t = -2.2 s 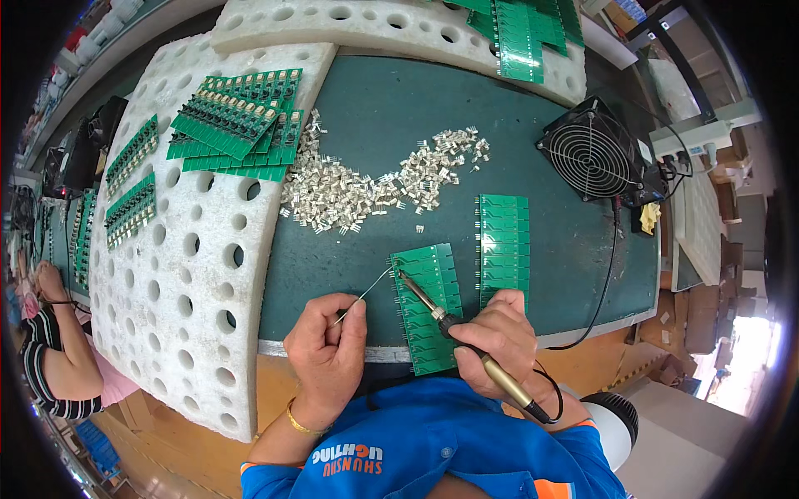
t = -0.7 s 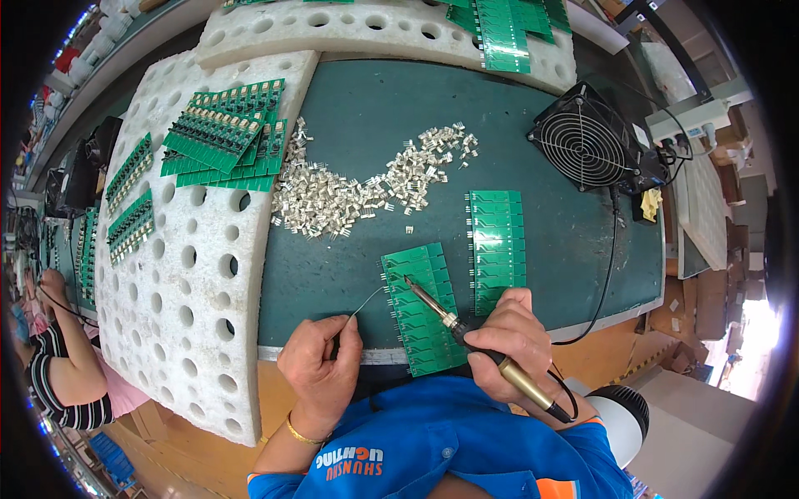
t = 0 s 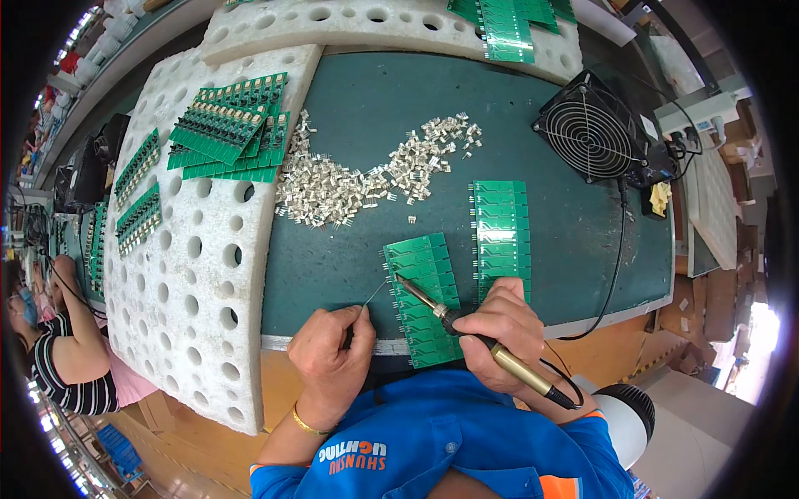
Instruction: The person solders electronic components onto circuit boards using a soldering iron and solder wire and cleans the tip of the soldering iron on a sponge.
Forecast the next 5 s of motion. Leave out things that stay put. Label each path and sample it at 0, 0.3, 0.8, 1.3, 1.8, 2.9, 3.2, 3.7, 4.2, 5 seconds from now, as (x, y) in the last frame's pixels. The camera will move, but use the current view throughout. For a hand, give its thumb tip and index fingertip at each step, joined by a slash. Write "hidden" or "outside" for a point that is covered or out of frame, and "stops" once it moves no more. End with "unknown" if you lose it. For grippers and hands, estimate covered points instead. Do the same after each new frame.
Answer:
soldering iron: (481, 341) (480, 339) (476, 342) (475, 343) (471, 348) (464, 356) (473, 357) stops
solder wire: (370, 299) (372, 300) (373, 300) (375, 299) (376, 302) (378, 300) (373, 301) (378, 307) (381, 306) (386, 305)
left hand: (361, 311)/(357, 316) (364, 310)/(361, 316) (366, 308)/(363, 312) (369, 308)/(366, 311) (369, 311)/(366, 314) (375, 307)/(370, 312) (368, 309)/(365, 316) (374, 314)/(369, 321) (376, 313)/(373, 320) (382, 313)/(379, 318)
right hand: (455, 335)/(463, 325) (455, 334)/(462, 324) (453, 334)/(458, 325) (453, 337)/(457, 327) (451, 349)/(455, 333) (444, 361)/(448, 342) (451, 361)/(456, 342) stops

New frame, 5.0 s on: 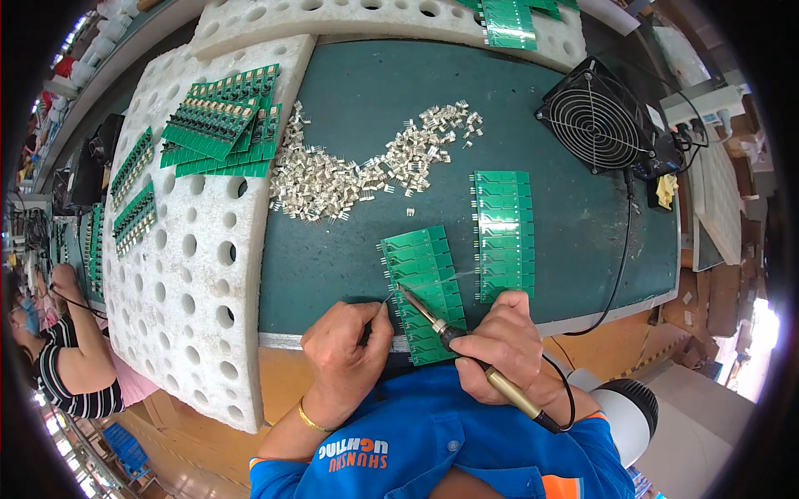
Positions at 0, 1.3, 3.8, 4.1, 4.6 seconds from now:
soldering iron: (474, 356) (482, 360) (475, 371) stops
solder wire: (385, 301) (374, 305) (390, 315) (391, 316) (384, 319)
right hand: (454, 354)/(458, 343) (463, 360)/(467, 347) (457, 370)/(457, 358) stops

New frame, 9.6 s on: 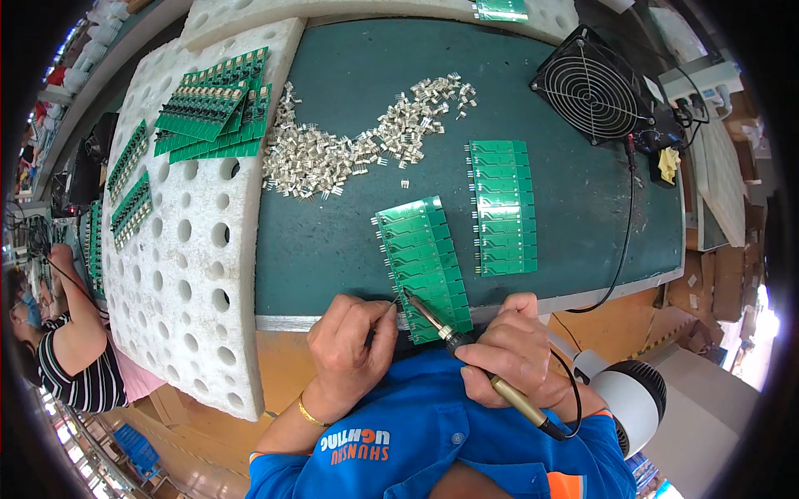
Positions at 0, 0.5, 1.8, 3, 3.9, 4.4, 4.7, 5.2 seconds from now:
soldering iron: (478, 362) (472, 369) (479, 348) (471, 354) (471, 355) (466, 361) (474, 356) (590, 304)
solder wire: (393, 302) (394, 300) (369, 314) (375, 331) (377, 331) (376, 331) (375, 331) (361, 326)
left hand: (388, 310)/(384, 309) (390, 309)/(386, 307) (380, 304)/(366, 308) (387, 306)/(369, 315) (387, 305)/(371, 315) unknown
right hand: (461, 361)/(462, 354) (457, 366)/(456, 358) (461, 345)/(461, 332) (452, 355)/(452, 339) (454, 354)/(453, 341) (452, 355)/(450, 342) (458, 354)/(458, 341) (584, 291)/(592, 288)

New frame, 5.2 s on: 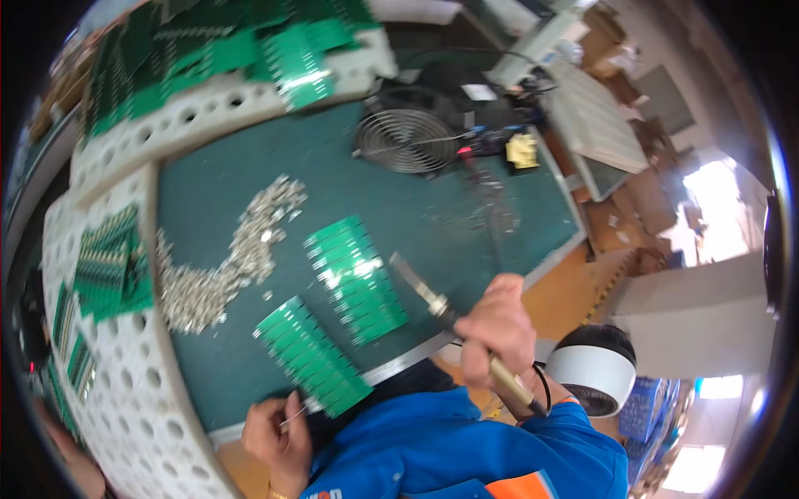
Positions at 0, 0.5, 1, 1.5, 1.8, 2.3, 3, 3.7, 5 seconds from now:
soldering iron: (468, 334) (573, 170) (539, 250) (386, 404) (384, 405) (385, 406) (391, 392) (391, 400) (404, 413)
solder wire: (295, 415) (293, 411) (309, 414) (318, 416) (321, 413) (322, 412) (295, 413) (369, 426) (312, 419)
left hand: (289, 396)/(283, 406) (285, 392)/(281, 401) (305, 391)/(295, 393) (315, 395)/(300, 391) (317, 395)/(300, 391) (316, 395)/(301, 391) (304, 416)/(297, 412) (368, 430)/(361, 425) (313, 429)/(310, 436)
right hand: (462, 324)/(460, 324) (560, 138)/(565, 130) (547, 255)/(541, 241) (376, 413)/(364, 399) (373, 413)/(363, 398) (378, 410)/(366, 398) (386, 416)/(374, 394) (377, 422)/(378, 413) (388, 425)/(382, 408)

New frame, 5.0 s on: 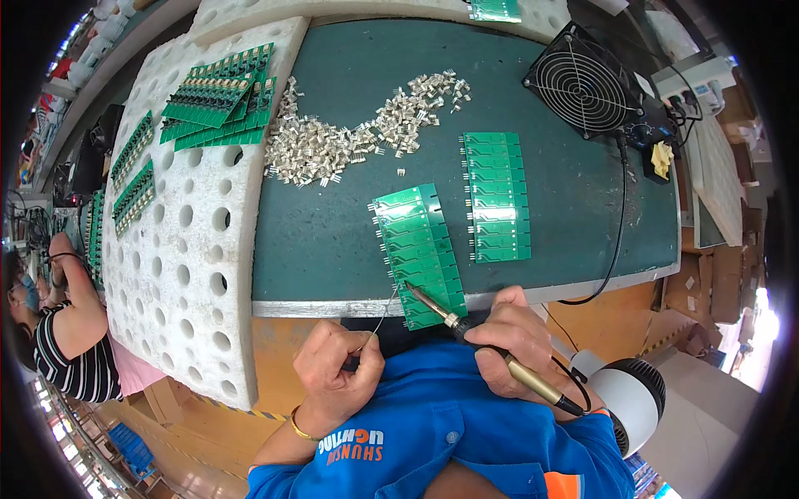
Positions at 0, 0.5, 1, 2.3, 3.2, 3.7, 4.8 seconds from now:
soldering iron: (489, 348) (486, 344) (486, 344) (485, 355) (486, 350) (490, 351) (623, 276)
solder wire: (378, 324) (381, 323) (383, 320) (384, 326) (375, 322) (374, 318) (355, 298)
left hand: (372, 336)/(368, 341) (374, 337)/(368, 344) (377, 334)/(370, 341) (380, 338)/(372, 343) (372, 331)/(364, 339) (370, 328)/(363, 334) (350, 314)/(347, 327)
right hand: (466, 356)/(469, 335) (465, 360)/(467, 331) (467, 367)/(467, 329) (459, 380)/(468, 339) (460, 372)/(467, 333) (464, 371)/(473, 334) (626, 283)/(625, 262)

